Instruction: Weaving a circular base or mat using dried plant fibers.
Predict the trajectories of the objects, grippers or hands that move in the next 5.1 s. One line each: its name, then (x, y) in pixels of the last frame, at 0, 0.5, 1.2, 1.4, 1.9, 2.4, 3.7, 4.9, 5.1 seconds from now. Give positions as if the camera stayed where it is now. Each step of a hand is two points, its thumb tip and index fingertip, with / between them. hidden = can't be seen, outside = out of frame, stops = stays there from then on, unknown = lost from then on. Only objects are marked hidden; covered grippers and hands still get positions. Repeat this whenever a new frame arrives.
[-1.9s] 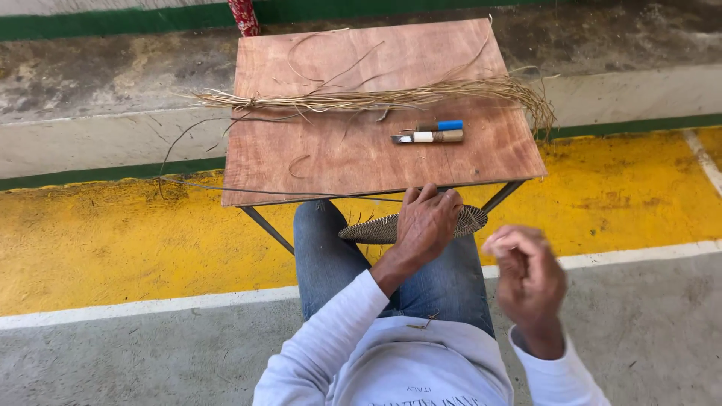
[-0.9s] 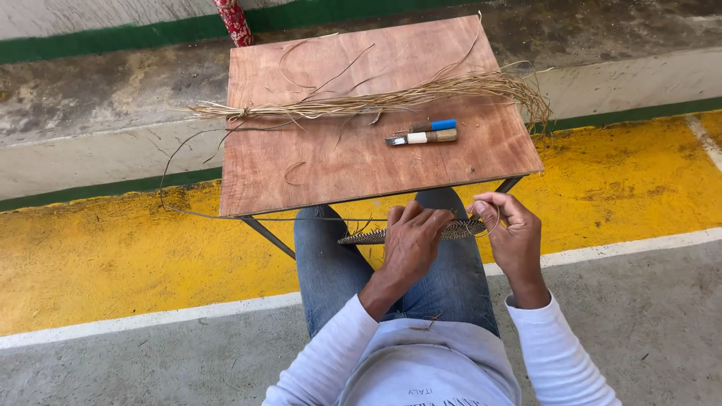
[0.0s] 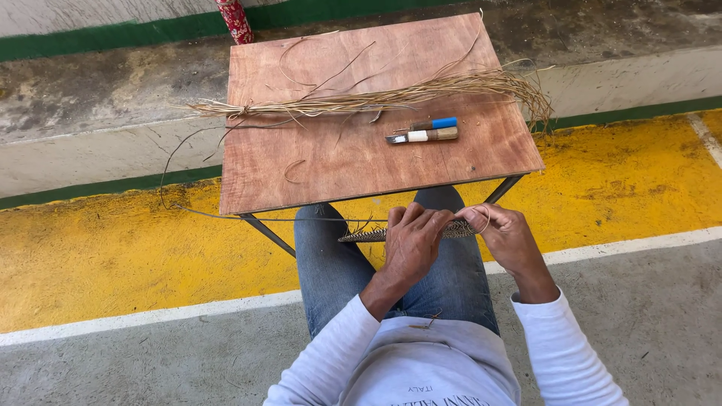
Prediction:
left hand: (447, 229)/(452, 214) (446, 242)/(443, 228) (420, 236)/(413, 230) (428, 224)/(428, 221) (449, 215)/(456, 206) (456, 220)/(460, 211) (446, 219)/(459, 205) (451, 233)/(452, 221) (451, 232)/(450, 221)
right hand: (469, 212)/(461, 214) (471, 241)/(467, 228) (476, 251)/(455, 236) (474, 243)/(457, 225) (478, 217)/(482, 209) (474, 205)/(480, 199) (488, 220)/(489, 219) (468, 222)/(465, 223) (474, 220)/(467, 219)

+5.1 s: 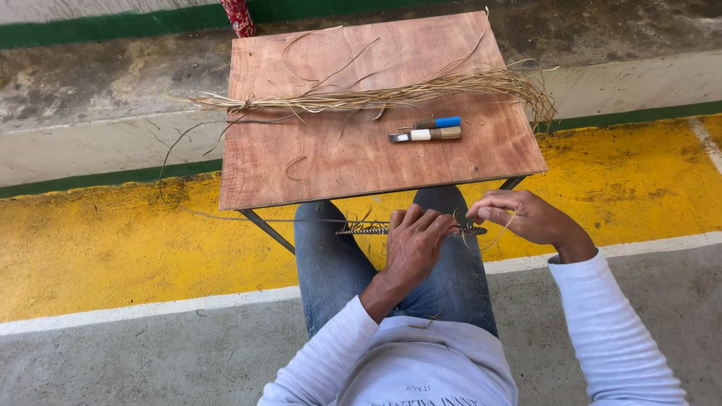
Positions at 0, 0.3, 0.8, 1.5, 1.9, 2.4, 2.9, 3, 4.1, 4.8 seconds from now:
left hand: (455, 233)/(454, 221) (456, 237)/(455, 226) (454, 236)/(455, 225) (459, 219)/(462, 211) (458, 225)/(460, 216) (459, 227)/(461, 218) (461, 226)/(461, 218) (459, 226)/(464, 217) (469, 220)/(457, 218) (450, 223)/(457, 214)
right hand: (479, 220)/(470, 220) (476, 231)/(466, 225) (475, 223)/(469, 217) (503, 190)/(511, 178) (494, 198)/(494, 192) (494, 205)/(493, 200) (481, 212)/(475, 210) (477, 213)/(470, 214) (497, 231)/(496, 230) (477, 202)/(475, 195)

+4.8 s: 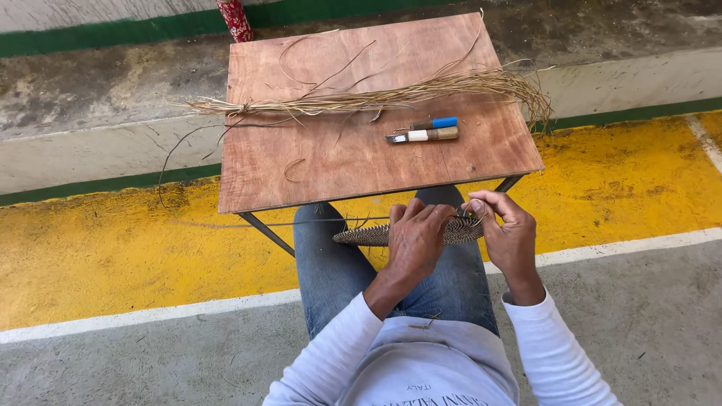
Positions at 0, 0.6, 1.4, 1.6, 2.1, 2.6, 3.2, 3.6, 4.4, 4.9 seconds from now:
left hand: (448, 223)/(454, 214) (453, 221)/(453, 215) (458, 210)/(455, 205) (460, 212)/(454, 209) (467, 221)/(452, 216) (458, 219)/(453, 214) (452, 221)/(453, 213) (455, 217)/(458, 212) (465, 220)/(460, 217) (468, 227)/(458, 226)
right hand: (473, 202)/(472, 195) (471, 209)/(464, 207) (464, 216)/(468, 209) (470, 235)/(470, 232) (497, 190)/(501, 187) (474, 199)/(474, 191) (469, 206)/(463, 202) (473, 208)/(463, 211) (483, 233)/(479, 225) (495, 219)/(495, 216)

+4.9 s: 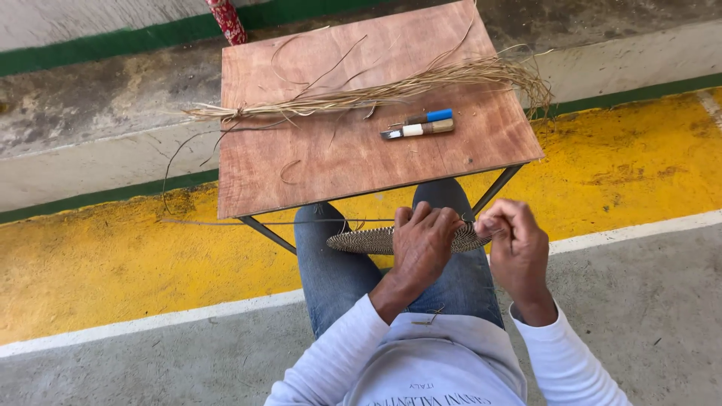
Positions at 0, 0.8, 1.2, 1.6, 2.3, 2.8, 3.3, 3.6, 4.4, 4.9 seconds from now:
left hand: (462, 223)/(452, 223) (450, 226)/(455, 218) (446, 229)/(457, 208) (442, 232)/(467, 207) (453, 218)/(453, 214) (460, 224)/(452, 222) (461, 226)/(451, 221) (447, 225)/(451, 217) (448, 227)/(451, 214) (440, 234)/(464, 208)
right hand: (489, 214)/(488, 211) (473, 209)/(469, 200) (471, 216)/(464, 210) (474, 223)/(471, 200) (470, 241)/(483, 230) (475, 214)/(479, 213) (464, 207)/(461, 193) (467, 211)/(462, 201) (469, 215)/(465, 205) (473, 221)/(463, 207)

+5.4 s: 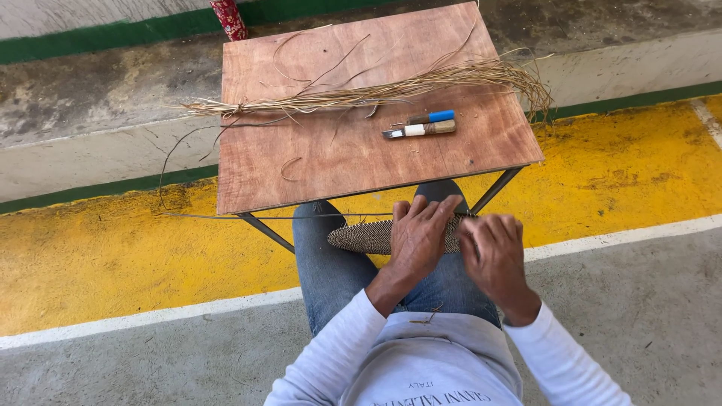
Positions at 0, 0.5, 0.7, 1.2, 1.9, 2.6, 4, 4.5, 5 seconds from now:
left hand: (448, 222)/(459, 202) (452, 219)/(450, 215) (450, 226)/(449, 220) (456, 224)/(449, 219) (446, 226)/(450, 214) (447, 228)/(453, 209) (454, 223)/(456, 213) (453, 213)/(449, 197) (446, 221)/(439, 196)
right hand: (459, 234)/(464, 225) (464, 223)/(469, 217) (469, 215)/(475, 212) (461, 213)/(461, 198) (463, 222)/(460, 208) (464, 222)/(457, 215) (465, 212)/(470, 205) (459, 219)/(462, 208) (459, 225)/(461, 216)

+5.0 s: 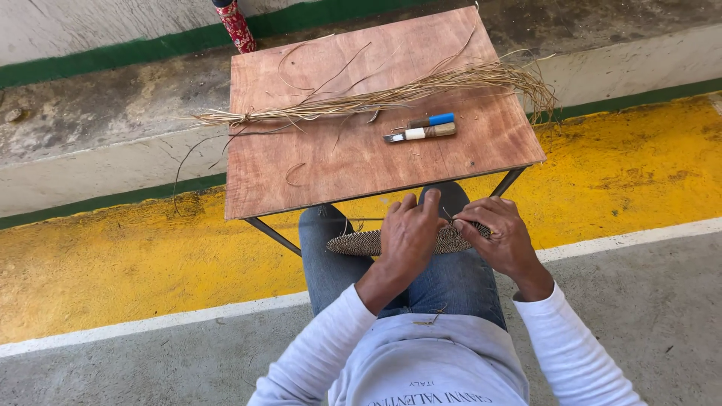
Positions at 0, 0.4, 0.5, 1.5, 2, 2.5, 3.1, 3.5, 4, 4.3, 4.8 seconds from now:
oval woven fiber mat: (407, 240) (405, 243) (404, 241) (396, 245) (397, 233) (399, 234) (401, 238) (390, 241) (396, 282) (397, 284) (402, 292)
blue-handled awl: (432, 120) (432, 120) (432, 120) (428, 122) (498, 202) (456, 264) (454, 263) (476, 238) (368, 136) (379, 135) (379, 135)
wooden-handled knife with white band: (420, 133) (420, 133) (420, 133) (420, 133) (420, 133) (420, 133) (420, 133) (420, 133) (420, 133) (420, 133) (456, 152)
left hand: (444, 222)/(436, 198) (447, 227)/(441, 222) (446, 226)/(441, 222) (440, 237)/(443, 228) (441, 216)/(441, 209) (442, 216)/(446, 206) (446, 226)/(448, 217) (431, 225)/(437, 216) (426, 230)/(430, 231) (425, 228)/(428, 229) (431, 236)/(432, 238)
right hand: (456, 226)/(459, 217) (451, 222)/(450, 217) (450, 220)/(451, 218) (425, 127)/(425, 118) (494, 198)/(495, 170) (454, 246)/(448, 238) (466, 239)/(446, 237) (460, 235)/(463, 214) (363, 150)/(361, 135) (394, 149)/(392, 125) (460, 159)/(463, 145)

